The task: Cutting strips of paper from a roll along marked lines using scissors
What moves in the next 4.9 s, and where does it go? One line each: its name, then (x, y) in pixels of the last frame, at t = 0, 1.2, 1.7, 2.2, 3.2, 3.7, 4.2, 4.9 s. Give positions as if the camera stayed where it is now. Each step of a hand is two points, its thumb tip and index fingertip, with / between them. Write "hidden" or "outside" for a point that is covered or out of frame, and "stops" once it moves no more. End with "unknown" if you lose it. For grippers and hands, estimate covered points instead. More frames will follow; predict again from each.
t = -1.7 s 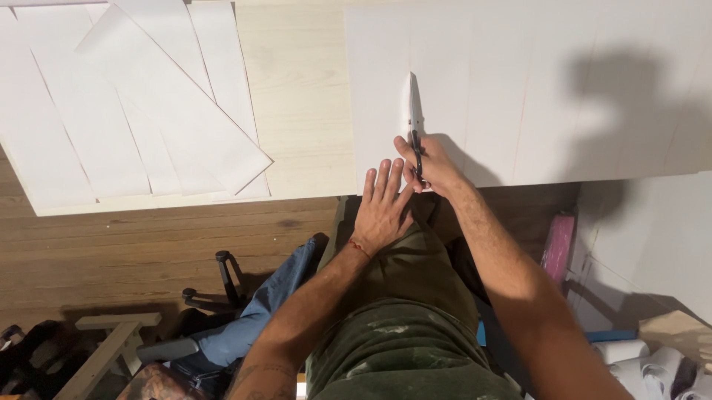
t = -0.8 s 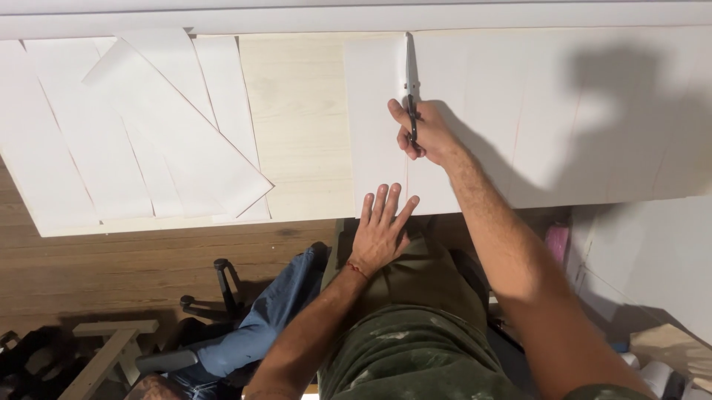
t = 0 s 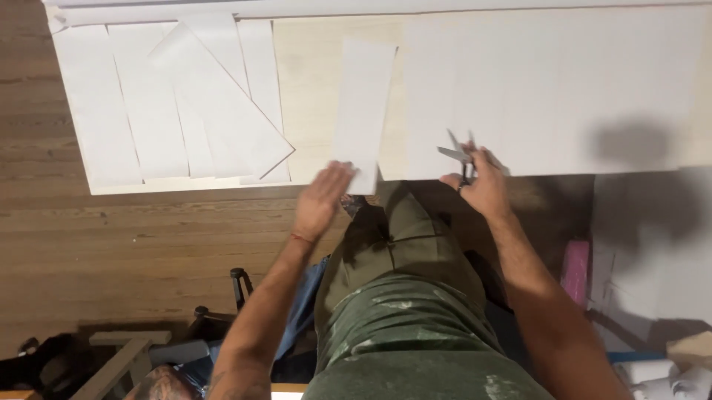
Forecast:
black-handled scissors: (463, 159) (418, 222) (415, 204) (415, 198) (412, 196) (412, 179) (412, 164) (411, 139)
large white paper sheet with red lines: (551, 94) (502, 119) (497, 123) (492, 125) (505, 100) stops
white paper strip: (364, 114) (200, 107) stops
left hand: (334, 189)/(351, 169) (373, 176)/(373, 196) (387, 173)/(384, 194) (387, 173)/(384, 193) (391, 194)/(405, 170) (391, 194)/(406, 171) (388, 202)/(403, 173) (391, 208)/(405, 175)
right hand: (439, 175)/(467, 153) (406, 226)/(402, 239) (398, 214)/(404, 228) (396, 209)/(403, 224) (395, 207)/(403, 226) (394, 192)/(401, 213) (392, 171)/(402, 197) (393, 143)/(406, 177)

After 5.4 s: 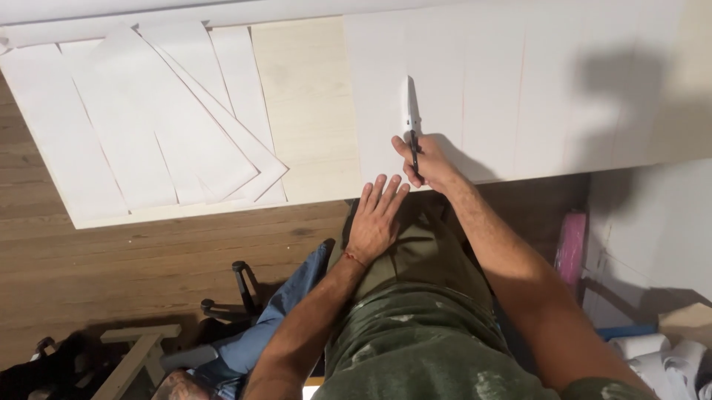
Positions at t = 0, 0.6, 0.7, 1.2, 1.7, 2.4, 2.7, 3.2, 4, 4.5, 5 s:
black-handled scissors: (411, 127) (409, 108) (410, 104) (411, 77) (410, 75) (470, 143) (465, 121) (438, 230) (427, 215) stops
large white paper sheet with red lines: (512, 92) (512, 92) (512, 92) (512, 92) (512, 92) (496, 104) (477, 88) (482, 92) stops
white paper strip: (379, 100) (379, 100) (379, 100) (379, 100) (379, 100) (305, 112) (276, 138) (298, 204) stops
left hand: (396, 220)/(409, 186) (406, 212)/(425, 179) (406, 212)/(425, 179) (409, 214)/(427, 177) (413, 217)/(428, 182) (356, 202)/(365, 170) (326, 210)/(326, 171) (405, 188)/(406, 197) (403, 185)/(402, 192) (402, 185)/(403, 193) (407, 196)/(402, 211)
right hand: (390, 134)/(408, 173) (388, 116)/(407, 152) (388, 111)/(407, 145) (387, 84)/(406, 117) (387, 82)/(404, 114) (452, 153)/(484, 117) (450, 145)/(466, 101) (428, 244)/(430, 258) (409, 228)/(418, 241) stops

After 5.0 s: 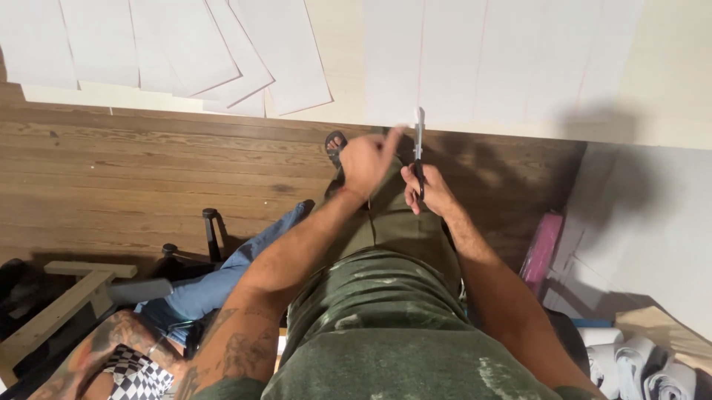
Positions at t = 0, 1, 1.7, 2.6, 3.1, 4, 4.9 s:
black-handled scissors: (418, 158) (421, 138) (422, 102) (427, 44) (425, 40) outside (461, 156)
white paper strip: hidden hidden (392, 17) (392, 17) (392, 17) (392, 17) (355, 4)
left hand: (404, 133)/(396, 152) (396, 151)/(412, 116) (399, 161)/(409, 119) (401, 166)/(412, 119) (410, 146)/(423, 117) (408, 147)/(430, 107) (377, 133)/(394, 99)
right hand: (403, 167)/(406, 186) (403, 143)/(404, 170) (401, 104)/(407, 143) (403, 46)/(412, 99) (402, 39)/(412, 94) outside/(417, 35) (440, 169)/(435, 177)

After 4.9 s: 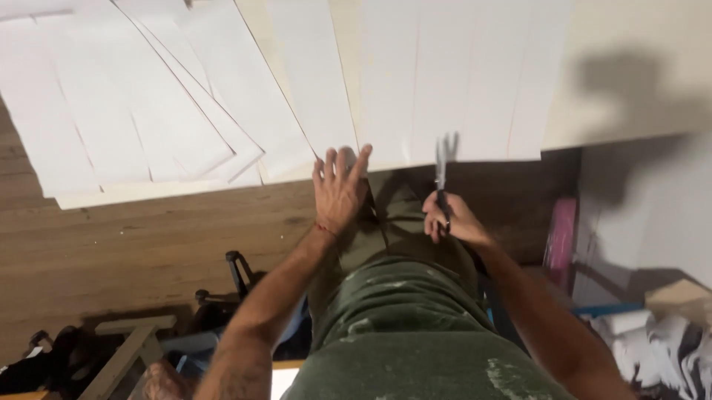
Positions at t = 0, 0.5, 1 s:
black-handled scissors: (442, 186) (413, 204) (411, 193)
white paper strip: (315, 76) (323, 105) (320, 111)
right hand: (423, 202)/(422, 207) (397, 213)/(397, 226) (393, 203)/(398, 218)

